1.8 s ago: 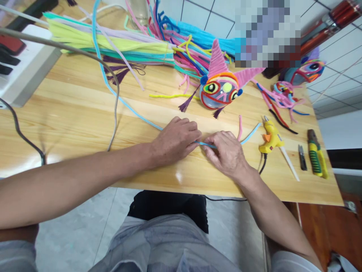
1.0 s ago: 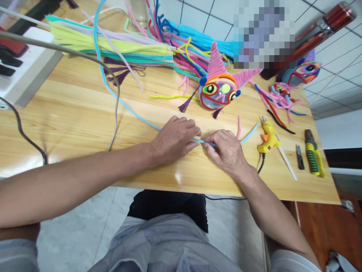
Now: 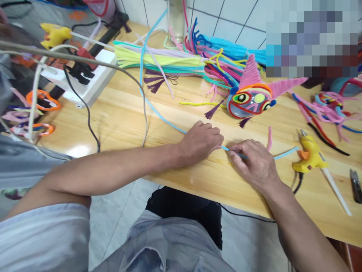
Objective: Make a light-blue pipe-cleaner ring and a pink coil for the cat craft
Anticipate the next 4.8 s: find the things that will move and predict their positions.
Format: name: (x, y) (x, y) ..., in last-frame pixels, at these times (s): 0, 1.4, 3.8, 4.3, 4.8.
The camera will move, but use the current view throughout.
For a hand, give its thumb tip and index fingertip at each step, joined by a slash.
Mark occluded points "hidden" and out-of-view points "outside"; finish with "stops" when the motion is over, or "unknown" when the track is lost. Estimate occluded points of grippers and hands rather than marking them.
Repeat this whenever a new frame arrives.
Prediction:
long light-blue pipe cleaner: (164, 120) (162, 119) (180, 114) (174, 114) (163, 111)
left hand: (220, 145)/(216, 145) (218, 145)/(213, 144) (143, 39)/(136, 45) (159, 39)/(151, 32) (217, 143)/(217, 139)

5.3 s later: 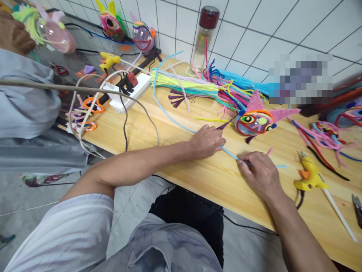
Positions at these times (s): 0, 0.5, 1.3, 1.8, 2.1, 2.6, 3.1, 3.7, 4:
long light-blue pipe cleaner: (171, 119) (164, 115) (163, 112) (163, 112) (165, 110) (164, 110) (163, 111) (158, 110) (157, 115)
left hand: (220, 147)/(219, 145) (212, 144)/(213, 145) (202, 139)/(203, 141) (203, 141)/(204, 143) (203, 141)/(204, 143) (200, 139)/(202, 142) (205, 142)/(207, 141) (204, 141)/(205, 139) (216, 149)/(214, 150)

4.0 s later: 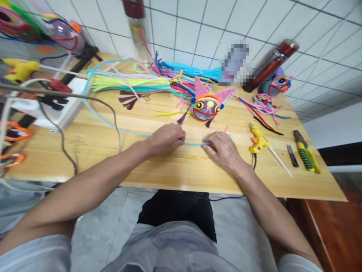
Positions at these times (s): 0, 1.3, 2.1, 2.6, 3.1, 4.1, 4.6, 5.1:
long light-blue pipe cleaner: (105, 122) (94, 137) (105, 142) (98, 144) (104, 144) (89, 132) (79, 137) (82, 131)
short pink pipe cleaner: (226, 129) (226, 129) (203, 132) (211, 140) (219, 140) (220, 135) (217, 135) (217, 135)
left hand: (182, 140)/(181, 142) (198, 144)/(198, 140) (206, 145)/(206, 138) (190, 73)/(206, 83) (215, 142)/(212, 145) (198, 147)/(205, 143) (192, 144)/(198, 144) (205, 143)/(204, 146)
right hand: (205, 145)/(204, 144) (203, 142)/(204, 144) (213, 145)/(211, 142) (180, 162)/(179, 157) (204, 163)/(202, 158) (233, 140)/(230, 138) (233, 130)/(229, 128) (227, 107)/(222, 105)

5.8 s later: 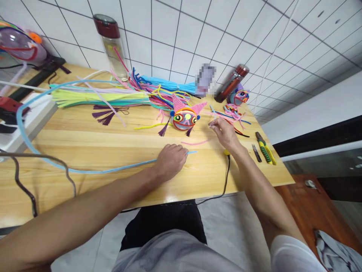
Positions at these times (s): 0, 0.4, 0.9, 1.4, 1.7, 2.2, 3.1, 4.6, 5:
long light-blue pipe cleaner: (42, 158) (45, 160) (46, 159) (47, 161) (48, 160) (46, 160) (45, 162) (60, 173) (30, 174)
short light-blue pipe cleaner: (214, 114) (210, 133) (206, 133) (208, 134) (207, 134) (224, 114) (250, 93) (209, 155) (212, 151)
left hand: (185, 154)/(185, 154) (184, 154)/(185, 154) (184, 155)/(184, 156) (183, 155)/(182, 157) (183, 155)/(183, 157) (184, 154)/(183, 156) (184, 154)/(183, 156) (182, 158)/(181, 155) (173, 154)/(171, 151)
right hand: (212, 127)/(209, 126) (204, 149)/(197, 150) (200, 150)/(195, 151) (200, 151)/(196, 153) (199, 151)/(195, 153) (233, 110)/(235, 111) (288, 91)/(288, 92) (191, 159)/(188, 161) (193, 156)/(191, 156)

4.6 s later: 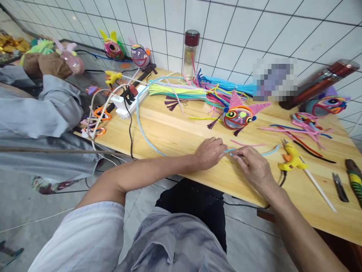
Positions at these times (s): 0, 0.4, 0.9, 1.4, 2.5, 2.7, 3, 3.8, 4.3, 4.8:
long light-blue pipe cleaner: (143, 134) (133, 128) (140, 122) (139, 119) (141, 128) (140, 129) (139, 129) (139, 124) stops
short light-blue pipe cleaner: (261, 155) (264, 154) (260, 150) (260, 148) (255, 145) stops
yellow hot glue gun: (293, 156) (293, 156) (293, 156) (293, 156) (293, 156) (292, 156) (293, 155) (290, 166) (266, 160) (262, 157)
left hand: (224, 153)/(224, 151) (216, 147)/(214, 144) (222, 150)/(221, 149) (222, 146)/(221, 150) (223, 146)/(222, 148) (220, 150)/(223, 150) (222, 151)/(221, 153) (223, 155)/(222, 156) (224, 151)/(222, 152) (221, 152)/(221, 154)
right hand: (236, 155)/(232, 156) (238, 153)/(236, 154) (235, 151)/(232, 152) (235, 153)/(230, 154) (274, 154)/(273, 156) (289, 161)/(292, 176) (283, 155)/(292, 170) (280, 176)/(278, 173) (263, 170)/(255, 168) (263, 167)/(254, 168)

